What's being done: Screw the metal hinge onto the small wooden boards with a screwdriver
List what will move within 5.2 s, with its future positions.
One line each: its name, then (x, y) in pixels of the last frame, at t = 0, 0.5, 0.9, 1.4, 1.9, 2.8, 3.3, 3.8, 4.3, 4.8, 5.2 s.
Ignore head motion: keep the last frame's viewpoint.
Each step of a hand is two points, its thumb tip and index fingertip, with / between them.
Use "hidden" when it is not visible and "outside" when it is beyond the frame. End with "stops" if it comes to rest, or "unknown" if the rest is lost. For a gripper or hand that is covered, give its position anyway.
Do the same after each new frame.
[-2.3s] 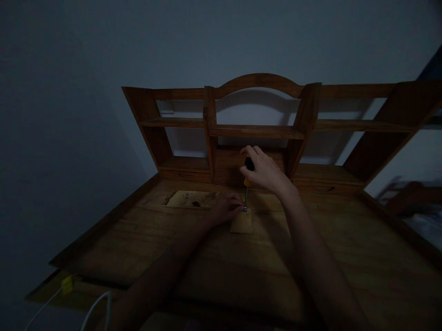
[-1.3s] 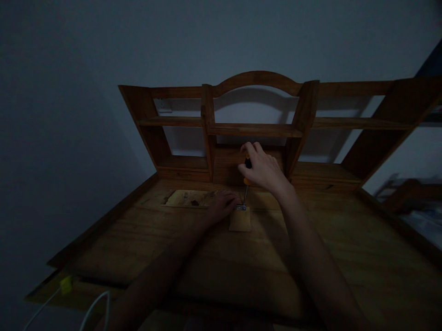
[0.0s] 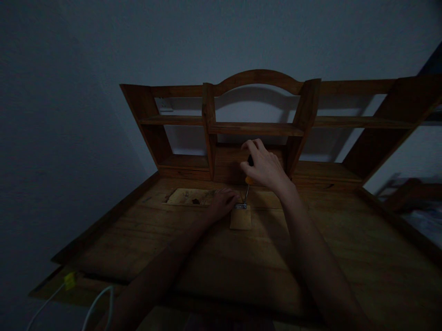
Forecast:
yellow and black screwdriver: (249, 176) (249, 176) (249, 176) (251, 175) (248, 175) (249, 169) (276, 152) (300, 146) (307, 147) stops
left hand: (238, 197)/(239, 200) (239, 197)/(239, 201) (239, 198)/(240, 201) (239, 198)/(240, 200) (239, 198)/(240, 201) (245, 201)/(249, 199) unknown
right hand: (245, 162)/(244, 150) (246, 162)/(245, 151) (246, 162)/(245, 150) (247, 161)/(245, 149) (247, 161)/(242, 144) (250, 159)/(245, 146) (281, 142)/(278, 120) (308, 135)/(311, 110) (318, 132)/(322, 109) stops

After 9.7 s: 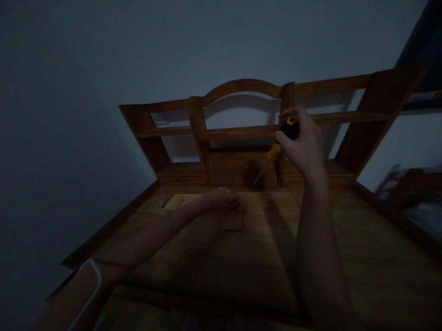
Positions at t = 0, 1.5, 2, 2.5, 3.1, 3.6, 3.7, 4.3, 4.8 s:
yellow and black screwdriver: (276, 149) (279, 149) (273, 151) (251, 163) (234, 181) (234, 181) (234, 181) (232, 180) (229, 181)
right hand: (281, 134)/(278, 116) (284, 133)/(283, 116) (276, 135)/(273, 118) (251, 155)/(252, 146) (228, 176)/(232, 167) (230, 176)/(232, 166) (230, 176)/(232, 166) (223, 174)/(229, 162) (224, 176)/(224, 166)

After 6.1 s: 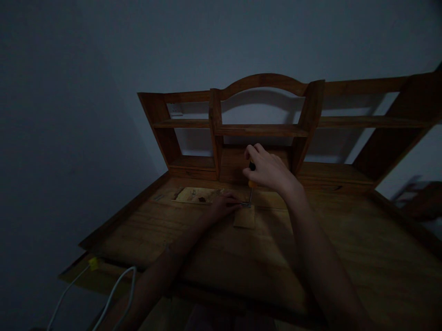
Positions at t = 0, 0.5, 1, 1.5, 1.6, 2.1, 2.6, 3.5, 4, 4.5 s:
yellow and black screwdriver: (251, 178) (251, 178) (253, 178) (251, 178) (251, 179) (253, 176) (264, 168) (279, 162) stops
left hand: (240, 207)/(243, 204) (241, 207)/(243, 204) (241, 207)/(243, 204) (240, 206)/(243, 204) (242, 207)/(245, 202) (253, 208)/(253, 208) (249, 207)/(250, 206) stops
right hand: (248, 168)/(248, 158) (246, 168)/(247, 159) (249, 168)/(247, 156) (248, 167)/(247, 158) (248, 168)/(245, 158) (250, 166)/(247, 157) (264, 157)/(262, 148) (280, 150)/(279, 141) stops

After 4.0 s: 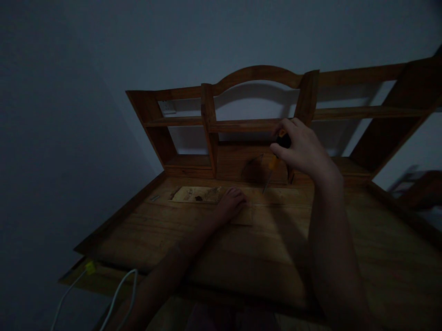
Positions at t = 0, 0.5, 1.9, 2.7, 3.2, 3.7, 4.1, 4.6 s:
yellow and black screwdriver: (275, 158) (273, 158) (269, 160) (267, 161) (268, 156) (300, 211) (282, 217) (282, 208)
right hand: (275, 145)/(273, 137) (272, 146)/(271, 137) (267, 147)/(268, 139) (266, 149)/(267, 141) (269, 144)/(277, 125) (317, 201)/(323, 201) (300, 222)/(302, 213) (257, 213)/(257, 206)

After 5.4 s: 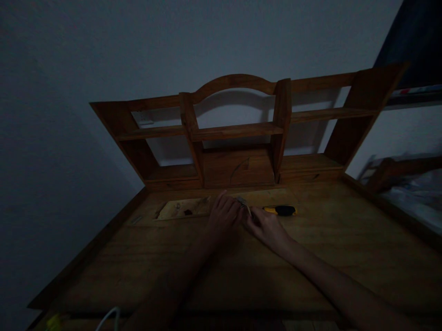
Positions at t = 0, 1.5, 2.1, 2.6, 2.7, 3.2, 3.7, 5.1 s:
left hand: (241, 210)/(242, 210) (243, 210)/(241, 210) (245, 211)/(242, 211) (244, 210)/(242, 213) (242, 209)/(242, 212) (239, 207)/(240, 210) (240, 208)/(242, 204) (139, 200)/(138, 206)

